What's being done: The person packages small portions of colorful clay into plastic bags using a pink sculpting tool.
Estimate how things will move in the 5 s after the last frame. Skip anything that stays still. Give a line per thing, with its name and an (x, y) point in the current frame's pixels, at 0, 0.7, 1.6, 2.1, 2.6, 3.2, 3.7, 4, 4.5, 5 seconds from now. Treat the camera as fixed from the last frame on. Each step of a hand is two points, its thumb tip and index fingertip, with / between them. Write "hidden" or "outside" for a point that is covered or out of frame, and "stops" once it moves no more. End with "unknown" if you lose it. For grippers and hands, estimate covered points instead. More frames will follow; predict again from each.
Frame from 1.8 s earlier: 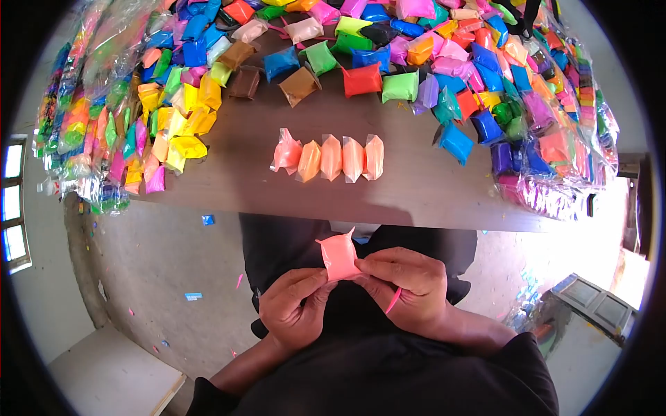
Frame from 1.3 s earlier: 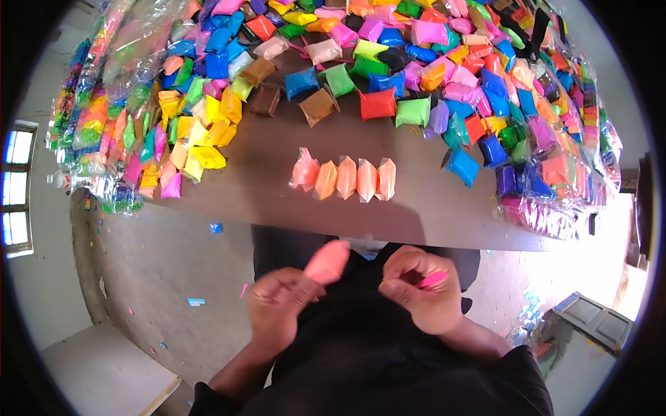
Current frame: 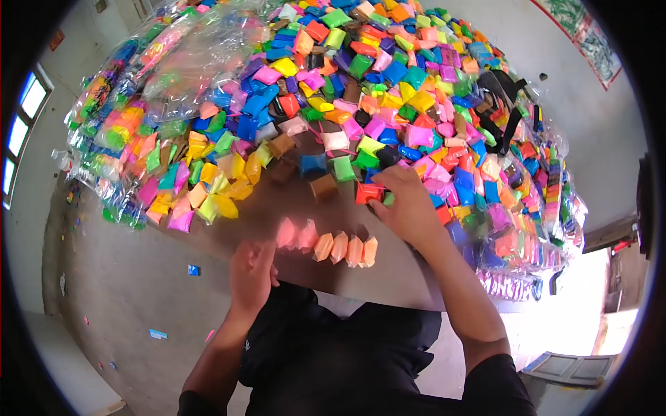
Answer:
pink clay packet: (286, 233) (293, 236) (298, 240) (299, 240) (293, 239) stops
coral clay packet: hidden hidden hidden hidden hidden hidden hidden hidden (360, 181) (367, 311)
pink sculpting tool: (407, 242) (402, 258) (376, 265) (375, 266) (376, 266) (424, 258) hidden hidden hidden (422, 295)
left hand: (273, 245)/(278, 252) (288, 231)/(281, 234) (312, 254)/(316, 228) (301, 248)/(311, 211) (297, 260)/(302, 214) (287, 266)/(287, 203) (260, 229)/(256, 211) (263, 231)/(259, 214) (278, 236)/(285, 206) (357, 327)/(352, 297)
right hand: (378, 197)/(379, 183) (388, 252)/(389, 244) (365, 271)/(377, 230) (369, 269)/(379, 229) (366, 270)/(378, 229) (396, 250)/(415, 224) (396, 28)/(407, 24) (401, 18)/(411, 24) (414, 167)/(403, 173) (401, 302)/(389, 293)

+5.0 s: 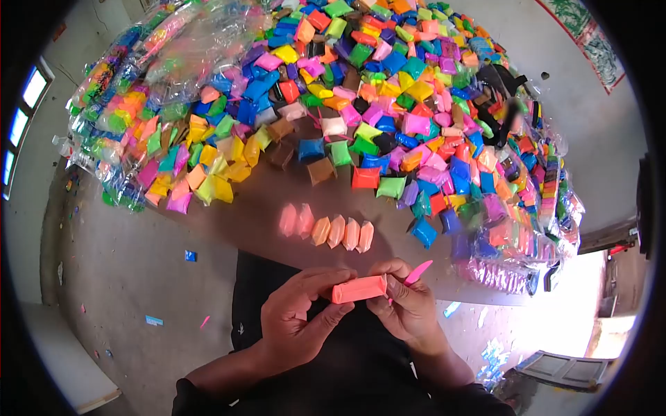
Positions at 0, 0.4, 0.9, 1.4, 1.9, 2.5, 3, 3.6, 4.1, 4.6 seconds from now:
coral clay packet: (359, 289) (359, 307) (328, 320) (325, 316) (332, 327) (333, 323) (332, 325) (338, 322) (337, 316) (349, 301)
pink sculpting tool: (414, 276) (413, 296) (388, 309) (378, 310) (414, 291) (372, 326) (384, 320) (387, 306) (384, 304) (383, 298)
left hand: (349, 305)/(344, 274) (358, 320)/(354, 292) (352, 324)/(350, 312) (323, 313)/(334, 328) (330, 319)/(343, 342) (340, 326)/(344, 335) (349, 336)/(346, 329) (353, 333)/(341, 317) (333, 323)/(336, 305) (331, 319)/(335, 312)
right hand: (394, 282)/(381, 273) (384, 309)/(371, 280) (376, 313)/(369, 296) (352, 324)/(359, 308) (384, 289)/(383, 294) (353, 320)/(355, 319) (353, 319)/(358, 314) (355, 307)/(359, 312) (364, 310)/(360, 290) (356, 305)/(353, 288)

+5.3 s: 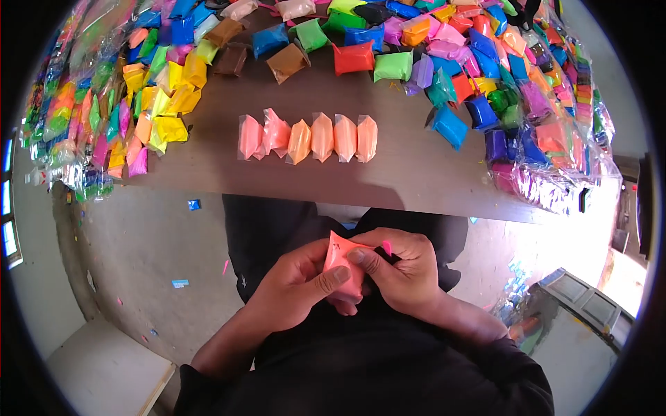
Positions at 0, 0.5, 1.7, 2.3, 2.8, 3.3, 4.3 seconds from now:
coral clay packet: (346, 267) (331, 254) (328, 280) stops
pink sculpting tool: (387, 248) (364, 253) (338, 277) (343, 278) (340, 275) (340, 273) (340, 267)
left hand: (347, 267)/(359, 258) (346, 256)/(343, 245) (357, 285)/(342, 281) (355, 293)/(344, 289) (355, 292)/(340, 287) (350, 288)/(333, 283) (350, 283)/(333, 277)
right hand: (352, 255)/(347, 245) (368, 259)/(375, 245) (350, 279)/(350, 271) (358, 275)/(356, 272) (353, 285)/(352, 284) (346, 292)/(346, 290) (355, 280)/(352, 278)

